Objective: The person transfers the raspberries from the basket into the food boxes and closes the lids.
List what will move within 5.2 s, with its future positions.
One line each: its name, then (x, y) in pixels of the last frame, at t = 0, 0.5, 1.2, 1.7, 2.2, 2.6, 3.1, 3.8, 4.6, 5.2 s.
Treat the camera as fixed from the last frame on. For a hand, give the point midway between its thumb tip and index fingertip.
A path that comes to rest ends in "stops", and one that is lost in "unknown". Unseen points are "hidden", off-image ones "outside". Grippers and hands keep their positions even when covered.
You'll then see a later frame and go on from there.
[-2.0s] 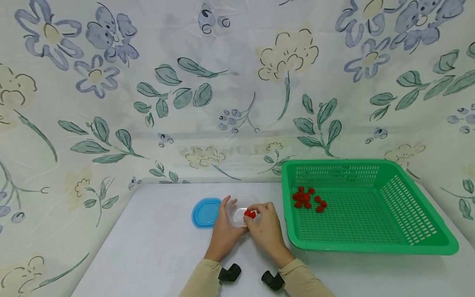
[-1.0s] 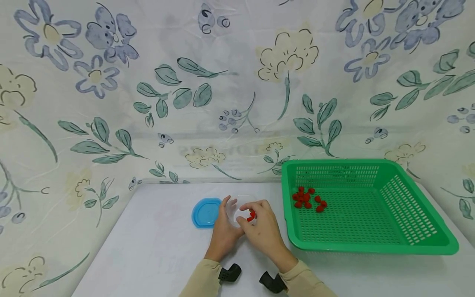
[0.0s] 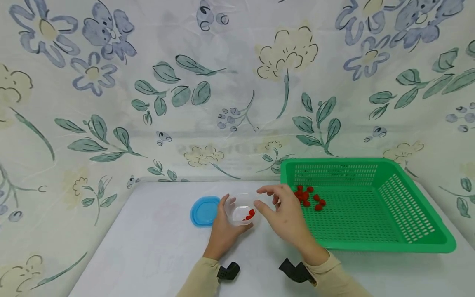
right hand: (244, 197) (265, 184) (287, 167) (292, 163) (293, 168) (294, 170) (295, 179) (296, 189) stops

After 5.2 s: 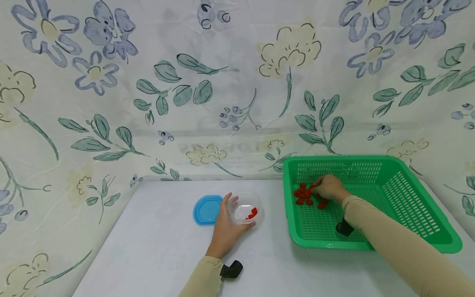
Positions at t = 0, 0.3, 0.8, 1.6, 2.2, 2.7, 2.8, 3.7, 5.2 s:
red raspberry: (312, 187) (311, 185) (307, 178) (301, 170) (293, 175) (281, 184) (278, 187) (250, 204) (248, 207)
right hand: (300, 189) (299, 186) (292, 179) (287, 171) (279, 176) (269, 185) (265, 189) (238, 206) (237, 207)

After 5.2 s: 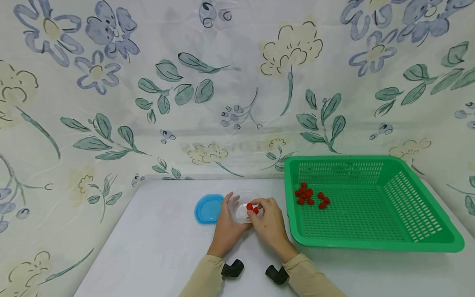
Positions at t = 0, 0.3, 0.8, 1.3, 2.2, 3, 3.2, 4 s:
red raspberry: (249, 206) (249, 206) (241, 217) stops
right hand: (238, 207) (238, 207) (239, 206) (234, 207) (238, 200) (264, 179) (273, 175) (298, 162)

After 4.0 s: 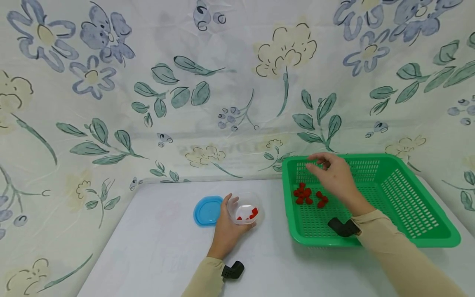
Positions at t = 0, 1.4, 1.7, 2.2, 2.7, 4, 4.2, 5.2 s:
red raspberry: (319, 195) (319, 195) (319, 195) (319, 195) (319, 193) (314, 174) (313, 174) (287, 187)
right hand: (295, 162) (303, 185) (305, 190) (307, 195) (305, 196) (298, 176) (298, 175) (274, 189)

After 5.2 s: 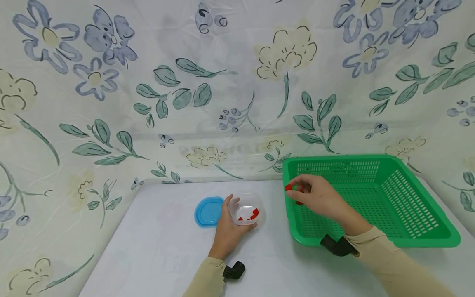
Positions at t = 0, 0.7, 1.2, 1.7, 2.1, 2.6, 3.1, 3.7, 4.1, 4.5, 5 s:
red raspberry: (288, 187) (263, 199) (250, 206) (246, 209) (247, 209) (250, 209) (252, 213) (238, 214) stops
right hand: (274, 189) (251, 201) (238, 208) (235, 209) (236, 208) (239, 209) (239, 210) (234, 207) (251, 189) (275, 171) (293, 165)

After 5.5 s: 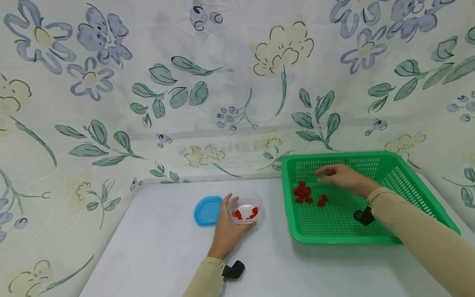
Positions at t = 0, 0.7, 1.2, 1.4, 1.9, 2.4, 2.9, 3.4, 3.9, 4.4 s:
red raspberry: (324, 198) (324, 198) (324, 198) (324, 198) (321, 191) (317, 182) (315, 176) (298, 185) (278, 193) (261, 198)
right hand: (302, 176) (312, 194) (311, 198) (309, 199) (306, 192) (302, 183) (299, 178) (283, 187) (265, 195) (248, 200)

